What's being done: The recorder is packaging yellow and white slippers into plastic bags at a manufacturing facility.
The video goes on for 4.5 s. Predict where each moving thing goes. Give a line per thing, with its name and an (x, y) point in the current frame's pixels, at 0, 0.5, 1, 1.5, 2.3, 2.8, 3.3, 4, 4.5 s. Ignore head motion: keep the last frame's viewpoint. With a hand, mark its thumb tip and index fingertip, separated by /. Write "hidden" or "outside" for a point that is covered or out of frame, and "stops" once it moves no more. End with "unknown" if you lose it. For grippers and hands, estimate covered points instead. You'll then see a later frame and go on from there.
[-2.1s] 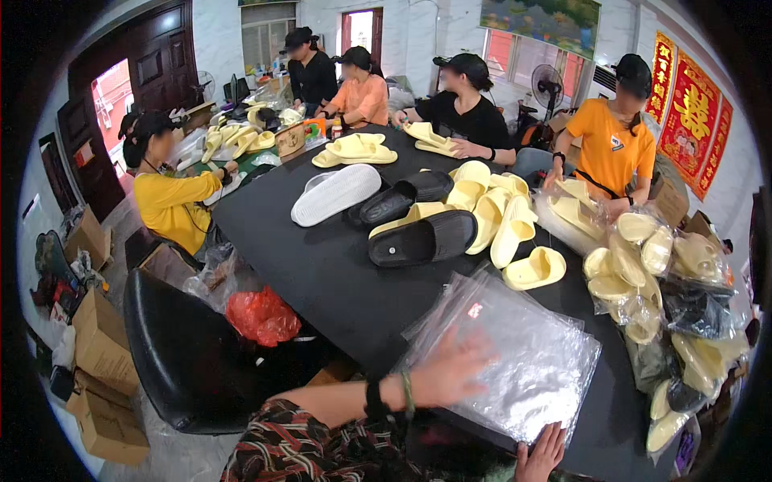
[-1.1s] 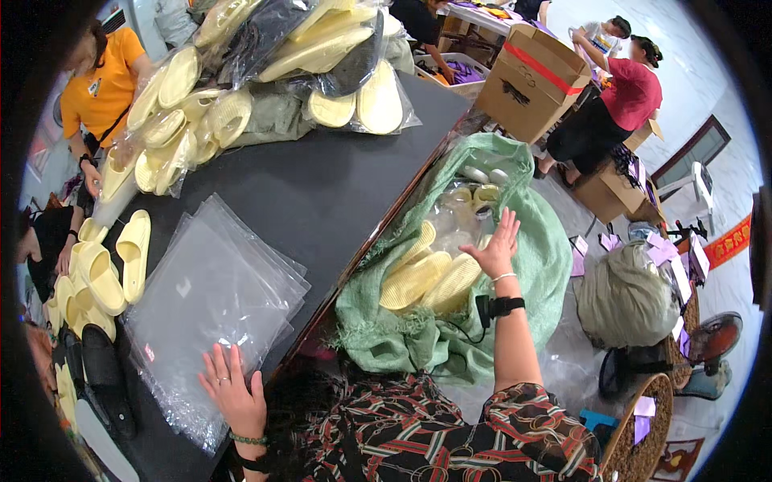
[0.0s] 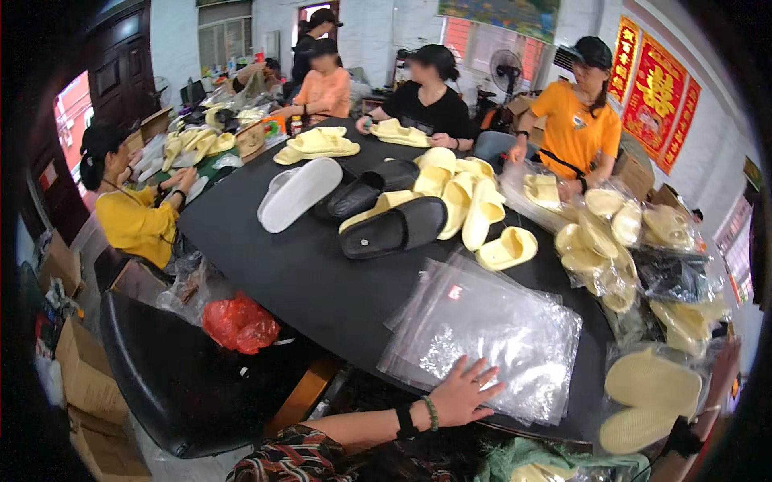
pair of yellow slippers: (649, 398) (544, 313) (517, 313) (516, 312) (518, 349) (512, 345) (506, 345) stops
clear plastic bag: (649, 395) (532, 307) (511, 307) (508, 305) (507, 342) (502, 341) (492, 339) stops
right hand: (722, 347)/(735, 337) (481, 332)/(483, 292) (564, 361)/(582, 337) (535, 367)/(546, 345) (552, 401)/(550, 393) (562, 407)/(555, 398) (533, 374)/(554, 357) (527, 372)/(551, 354) unknown

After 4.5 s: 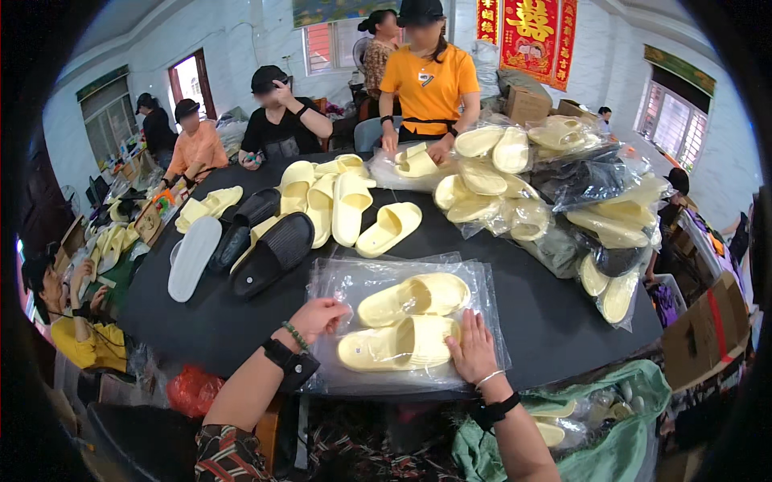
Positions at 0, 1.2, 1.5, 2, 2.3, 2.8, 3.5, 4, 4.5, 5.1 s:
pair of yellow slippers: (407, 323) (420, 326) (421, 312) (300, 309) (244, 254) (435, 302) (374, 302) (351, 321) (185, 226) (195, 234)
left hand: (346, 308)/(345, 313) (412, 319)/(436, 299) (413, 308)/(429, 303) (285, 309)/(287, 305) (231, 263)/(230, 258) (442, 290)/(438, 288) (374, 302)/(366, 299) (340, 317)/(333, 313) (210, 233)/(204, 227) (411, 380)/(407, 350)

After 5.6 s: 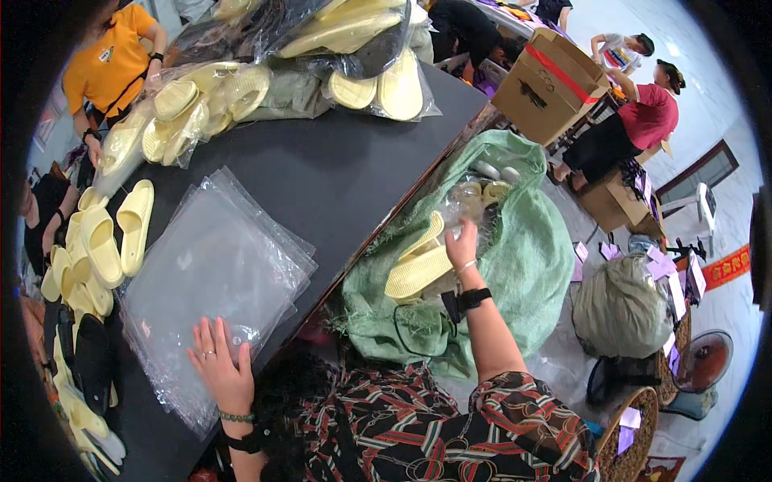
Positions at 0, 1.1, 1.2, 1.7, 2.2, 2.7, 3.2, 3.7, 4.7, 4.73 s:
pair of yellow slippers: (420, 263) (490, 143) (446, 108) (167, 301) (171, 313) (201, 284) stops
clear plastic bag: (434, 247) (518, 101) (469, 64) (151, 320) (162, 328) (184, 304) stops
left hand: (240, 347)/(216, 320) (246, 346)/(217, 322) (246, 346)/(217, 323) (253, 344)/(224, 328) (253, 342)/(225, 324) (256, 342)/(231, 326) (250, 346)/(226, 328) (139, 418)/(141, 409) (116, 324)/(122, 315) (112, 323)/(117, 313)
right hand: (445, 230)/(454, 220) (494, 157)/(516, 147) (440, 123)/(469, 104) (212, 400)/(164, 377) (223, 279)/(221, 244) (277, 247)/(262, 235) (241, 300)/(230, 232) (273, 307)/(238, 220) unknown

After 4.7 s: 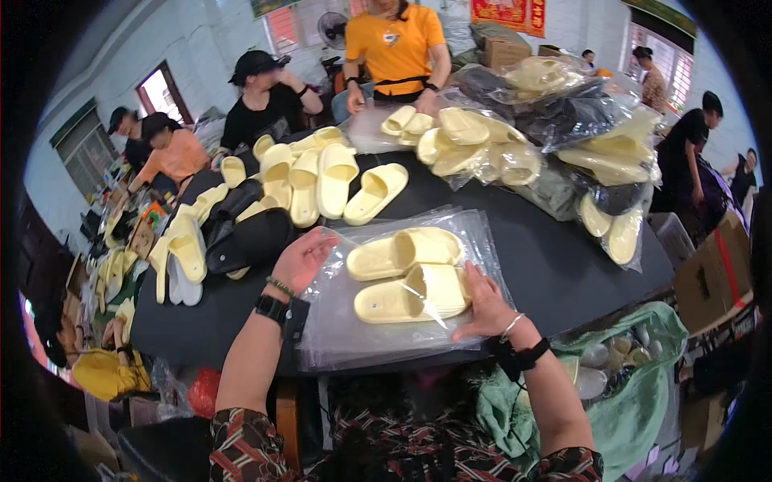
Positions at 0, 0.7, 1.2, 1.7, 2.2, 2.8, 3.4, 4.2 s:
pair of yellow slippers: (409, 275) (409, 275) (412, 276) (411, 281) (333, 295) (226, 249) (442, 274) (362, 263)
left hand: (314, 234)/(324, 232) (368, 298)/(380, 259) (387, 282)/(398, 247) (414, 284)/(422, 267) (329, 298)/(338, 284) (206, 262)/(206, 253) (439, 274)/(430, 272) (359, 258)/(344, 259)

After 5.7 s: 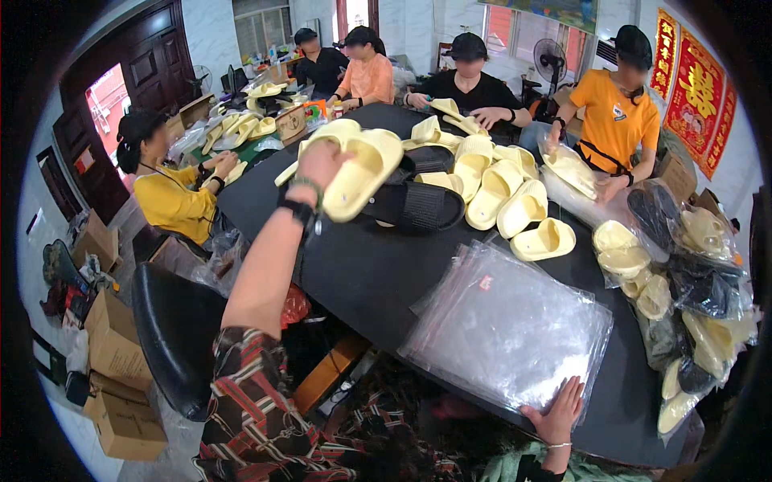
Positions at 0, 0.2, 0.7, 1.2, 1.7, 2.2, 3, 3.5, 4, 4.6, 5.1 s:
pair of yellow slippers: (349, 165) (323, 155) (326, 181) (326, 181) (326, 181) (326, 181) (326, 181) (326, 181) (326, 181) (326, 181) hidden
bagged pair of yellow slippers: outside outside outside outside outside outside outside (606, 439) (680, 357) (503, 298) (504, 325)
left hand: (352, 153)/(336, 160) (322, 163)/(311, 161) (489, 390)/(500, 354) (477, 415)/(500, 378) (489, 400)/(509, 377) (483, 396)/(501, 371) (486, 400)/(503, 376) (518, 407)/(529, 379) (515, 405)/(525, 377) (514, 407)/(524, 384) (510, 415)/(525, 389)
right hand: (518, 412)/(577, 380) (513, 409)/(571, 377) (511, 410)/(570, 378) (505, 398)/(563, 373) (570, 411)/(602, 396) outside outside unknown

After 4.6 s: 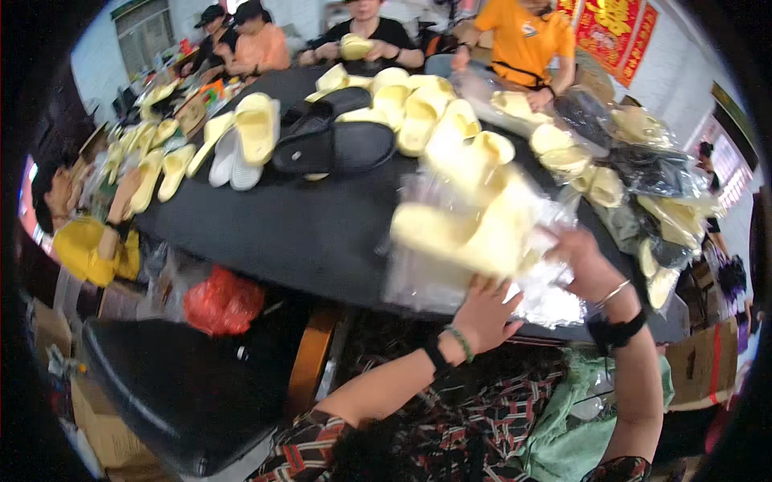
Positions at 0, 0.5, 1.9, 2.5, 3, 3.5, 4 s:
bagged pair of yellow slippers: (473, 211) (480, 240) (462, 240) (459, 241) (452, 238) stops
left hand: (520, 320)/(520, 294) (519, 329)/(522, 299) (505, 328)/(507, 300) (445, 249)/(436, 228) (434, 201)/(416, 195) (436, 197)/(432, 182) (438, 222)/(435, 228)
right hand: (557, 280)/(547, 250) (719, 255)/(721, 251) (563, 287)/(580, 261) (550, 286)/(577, 258) (539, 279)/(573, 251) (537, 287)/(566, 258) (560, 249)/(570, 223)

